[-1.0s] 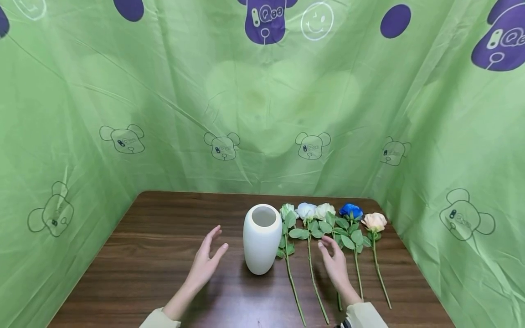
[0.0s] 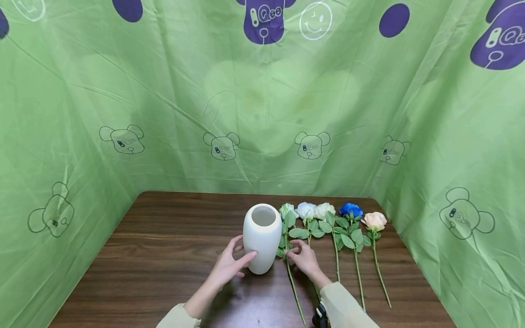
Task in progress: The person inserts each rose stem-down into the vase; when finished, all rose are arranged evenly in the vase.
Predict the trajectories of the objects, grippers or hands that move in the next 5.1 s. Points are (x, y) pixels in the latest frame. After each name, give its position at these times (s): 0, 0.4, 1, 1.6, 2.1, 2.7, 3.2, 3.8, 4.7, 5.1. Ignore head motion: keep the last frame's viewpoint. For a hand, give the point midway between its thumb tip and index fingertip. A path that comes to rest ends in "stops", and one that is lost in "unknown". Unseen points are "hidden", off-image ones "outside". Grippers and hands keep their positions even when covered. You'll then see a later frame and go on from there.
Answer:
pale green rose: (286, 231) (287, 231) (290, 229) (301, 212) (315, 189) (336, 177) (325, 151) (255, 175) (251, 191) (251, 191)
right hand: (287, 249) (287, 253) (291, 249) (300, 237) (311, 215) (331, 188) (312, 171) (265, 203) (272, 210) (293, 213)

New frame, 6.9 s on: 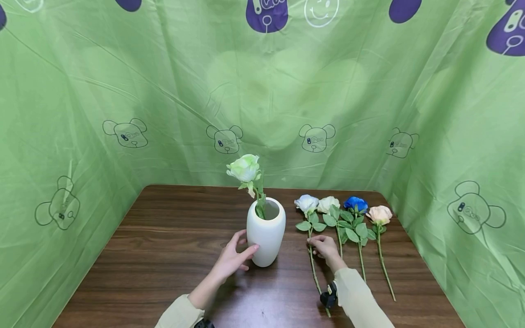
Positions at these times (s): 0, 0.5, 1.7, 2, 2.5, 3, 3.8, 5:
pale blue-white rose: (310, 223) (307, 215) (355, 163) (353, 150) (282, 158) (267, 173) (267, 172) (273, 183)
right hand: (308, 242) (306, 233) (340, 172) (328, 167) (276, 185) (268, 202) (266, 189) (288, 194)

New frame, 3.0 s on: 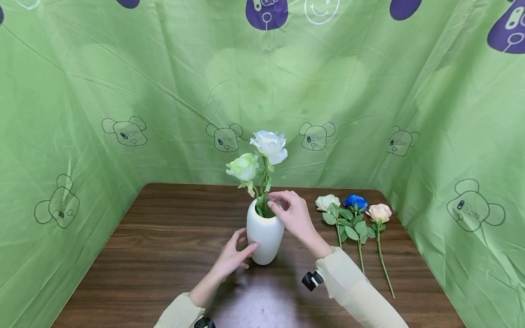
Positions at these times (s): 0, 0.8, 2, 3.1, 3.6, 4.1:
pale blue-white rose: (267, 171) (266, 170) (273, 181) stops
right hand: (268, 200) (266, 187) (288, 192) (332, 222) (339, 236) (339, 239)

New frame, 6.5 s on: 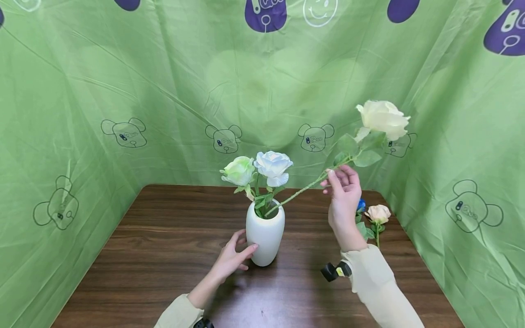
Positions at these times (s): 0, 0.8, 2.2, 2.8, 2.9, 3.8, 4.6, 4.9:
cream rose: (358, 150) (263, 168) (254, 204) stops
deep blue rose: (361, 210) (361, 210) (361, 210) (361, 210) (361, 210) (361, 210) (355, 223) (354, 224)
right hand: (334, 169) (270, 193) (278, 208) (311, 206) (316, 208) (349, 223) (358, 242) (355, 245)

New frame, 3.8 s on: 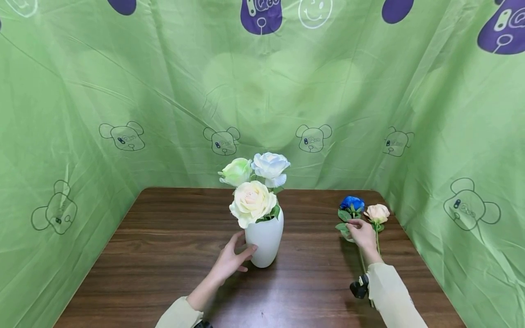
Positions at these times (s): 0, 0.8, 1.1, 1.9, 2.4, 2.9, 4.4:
deep blue rose: (354, 216) (353, 223) (351, 224) (348, 226) (331, 213) (322, 190) (372, 132)
right hand: (348, 223) (358, 242) (354, 245) (352, 247) (343, 235) (332, 217) (347, 163)

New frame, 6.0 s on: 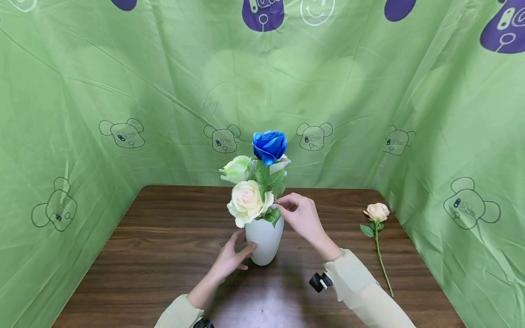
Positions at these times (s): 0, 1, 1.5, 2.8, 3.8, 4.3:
deep blue rose: (271, 169) (269, 164) (267, 174) (269, 183) stops
right hand: (272, 207) (267, 172) (264, 185) (291, 193) (352, 216) (372, 229)

